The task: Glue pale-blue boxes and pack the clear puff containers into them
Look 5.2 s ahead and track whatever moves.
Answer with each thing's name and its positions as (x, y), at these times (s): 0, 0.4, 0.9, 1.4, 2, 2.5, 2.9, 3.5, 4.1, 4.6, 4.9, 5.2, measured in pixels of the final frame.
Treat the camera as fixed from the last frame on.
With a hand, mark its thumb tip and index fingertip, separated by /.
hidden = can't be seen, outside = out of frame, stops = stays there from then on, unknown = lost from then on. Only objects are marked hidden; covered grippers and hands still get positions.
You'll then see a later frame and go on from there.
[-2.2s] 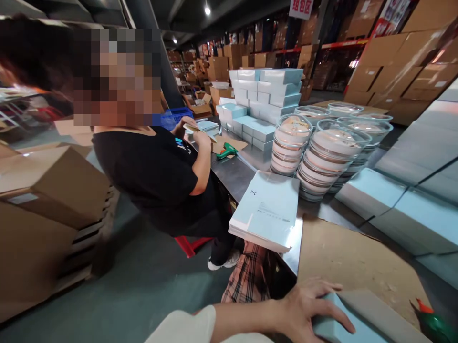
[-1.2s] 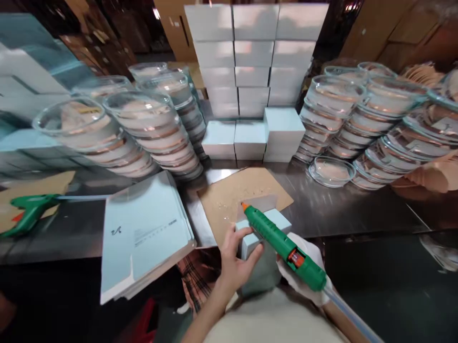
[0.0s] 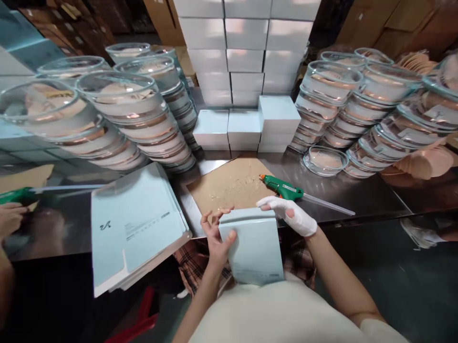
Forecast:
green hot glue gun: (283, 189) (283, 189) (283, 189) (283, 189) (283, 189) (283, 189) (283, 189) (287, 193) (292, 196) (298, 200) (287, 194) (287, 189)
pale-blue cardboard box: (252, 246) (251, 242) (246, 215) (213, 215) (251, 199) (250, 205) (243, 208) (241, 204) (253, 232) (252, 232) (247, 233) (256, 234)
clear round puff container: (325, 160) (325, 160) (325, 160) (327, 165) (326, 165) (243, 209) hidden hidden hidden hidden hidden hidden
left hand: (233, 230)/(219, 212) (223, 227)/(219, 224) (245, 236)/(217, 210) (219, 232)/(211, 230) (234, 244)/(220, 187) (225, 237)/(222, 205) (226, 230)/(211, 212) (232, 228)/(223, 215) (243, 221)/(237, 213) (237, 224)/(232, 218) (231, 225)/(225, 219) (240, 229)/(234, 221)
right hand: (278, 214)/(260, 208) (269, 227)/(264, 210) (285, 230)/(281, 230) (318, 151)/(326, 151) (323, 175)/(335, 139) (279, 205)/(266, 180) (261, 197)/(269, 183) (285, 203)/(290, 206) unknown

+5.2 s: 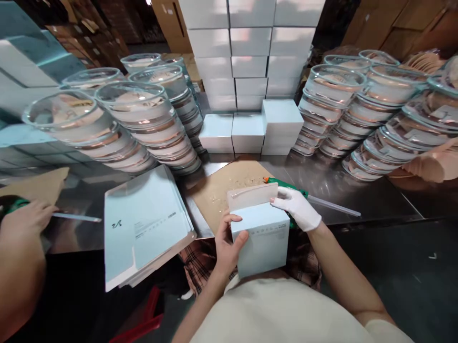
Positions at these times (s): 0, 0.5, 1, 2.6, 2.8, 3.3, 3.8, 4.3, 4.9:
green hot glue gun: (288, 187) (288, 187) (288, 187) (288, 187) (288, 187) (288, 187) (288, 187) (288, 187) (317, 197)
pale-blue cardboard box: (260, 236) (257, 245) (259, 245) (248, 117) stops
pale-blue cardboard box: (145, 224) (145, 224) (145, 224) (117, 225) (238, 233) (261, 267) (263, 235) (252, 242) (259, 239)
left hand: (244, 230)/(238, 222) (235, 226)/(235, 222) (237, 222)/(241, 222) (118, 235)/(76, 225) (224, 241)/(219, 228) (248, 291)/(250, 247) (262, 261)/(250, 236) (245, 245)/(238, 235) (252, 226)/(246, 217)
right hand: (271, 200)/(268, 192) (269, 233)/(259, 220) (272, 227)/(273, 218) (251, 194)/(240, 181) (260, 208)/(251, 195) (294, 250)/(272, 267) (282, 236)/(277, 212) (294, 206)/(297, 207) (296, 213)/(297, 205)

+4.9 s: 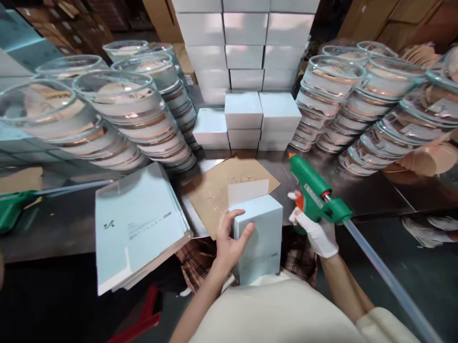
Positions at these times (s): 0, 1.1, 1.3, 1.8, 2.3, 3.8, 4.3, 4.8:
green hot glue gun: (316, 193) (284, 192) stops
pale-blue cardboard box: (256, 236) (256, 241) (260, 240) (258, 251) (239, 221) hidden (273, 211) (256, 213)
clear round puff container: (333, 74) (333, 74) (333, 74) (333, 74) (333, 74) (357, 88) (305, 153) (254, 216)
left hand: (249, 223)/(243, 215) (244, 229)/(237, 219) (246, 234)/(239, 223) (240, 233)/(238, 228) (200, 220)/(194, 217) unknown
right hand: (293, 210)/(294, 201) (285, 189)/(287, 201) (273, 201)/(270, 193) (270, 235)/(261, 228) (286, 248)/(279, 243) (371, 57)/(370, 79) unknown

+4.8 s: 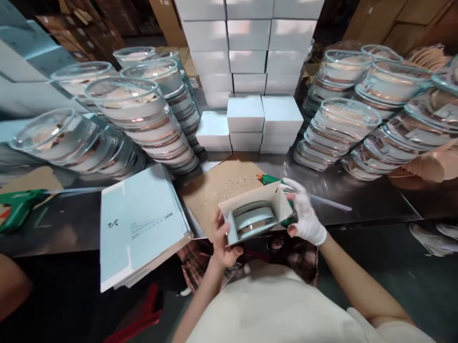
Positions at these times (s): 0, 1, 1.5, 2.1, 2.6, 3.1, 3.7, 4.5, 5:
green hot glue gun: (270, 180) (292, 188) (280, 228) (289, 196) (283, 195) stops
pale-blue cardboard box: (256, 215) (245, 234) (258, 241) (253, 236) (260, 243) (251, 244) (248, 232) (212, 115) (210, 115)
left hand: (238, 249)/(233, 222) (233, 228)/(225, 219) (252, 225)/(245, 219) (242, 227)/(235, 220) (240, 229)/(236, 221) (231, 224)/(231, 221) (231, 230)/(217, 206) (200, 112)/(189, 113) (214, 156)/(203, 147)
right hand: (292, 238)/(281, 199) (290, 200)/(295, 203) (274, 241)/(277, 240) (285, 206)/(284, 211) (267, 199)/(263, 192) (264, 228)/(255, 221) (259, 205)/(259, 201) (331, 216)/(327, 202) (310, 217)/(304, 217)

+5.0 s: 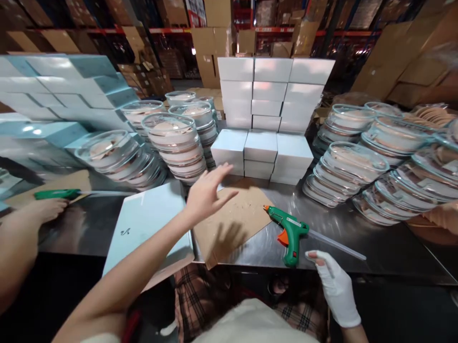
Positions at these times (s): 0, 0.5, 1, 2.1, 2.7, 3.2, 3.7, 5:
green hot glue gun: (289, 230) (289, 230) (289, 230) (289, 230) (290, 228) (298, 281) (307, 251) (288, 238)
pale-blue cardboard box: (143, 224) (124, 244) (239, 281) (266, 271) (251, 279) (260, 281) (253, 275) (255, 291)
left hand: (228, 182)/(219, 173) (135, 237)/(103, 223) (228, 278)/(230, 264) (245, 294)/(238, 262) (240, 270)/(236, 258) (258, 261)/(253, 249) (243, 261)/(238, 250) (235, 266)/(237, 260)
right hand: (316, 258)/(310, 256) (280, 246)/(276, 234) (268, 267)/(265, 254) (287, 267)/(293, 249) (290, 237)/(295, 244) (287, 283)/(291, 285) (293, 263)/(299, 269) (270, 278)/(259, 260)

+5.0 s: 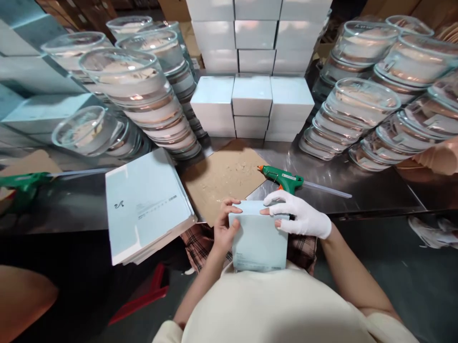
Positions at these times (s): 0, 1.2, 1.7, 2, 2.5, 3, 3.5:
green hot glue gun: (284, 179) (284, 179) (284, 179) (284, 179) (284, 179) (284, 179) (292, 184)
pale-blue cardboard box: (259, 236) (243, 193) (243, 186) (271, 192) (255, 188) (247, 196) (250, 191)
clear round puff container: (363, 98) (365, 94) (414, 59) (333, 126) (251, 194) hidden hidden
left hand: (238, 219)/(240, 214) (241, 214)/(233, 200) (241, 221)/(218, 193) (270, 218)/(238, 185) (240, 224)/(217, 197) (240, 224)/(228, 200) (244, 217)/(237, 204)
right hand: (272, 225)/(260, 212) (398, 31)/(382, 61) (370, 86)/(420, 31) unknown

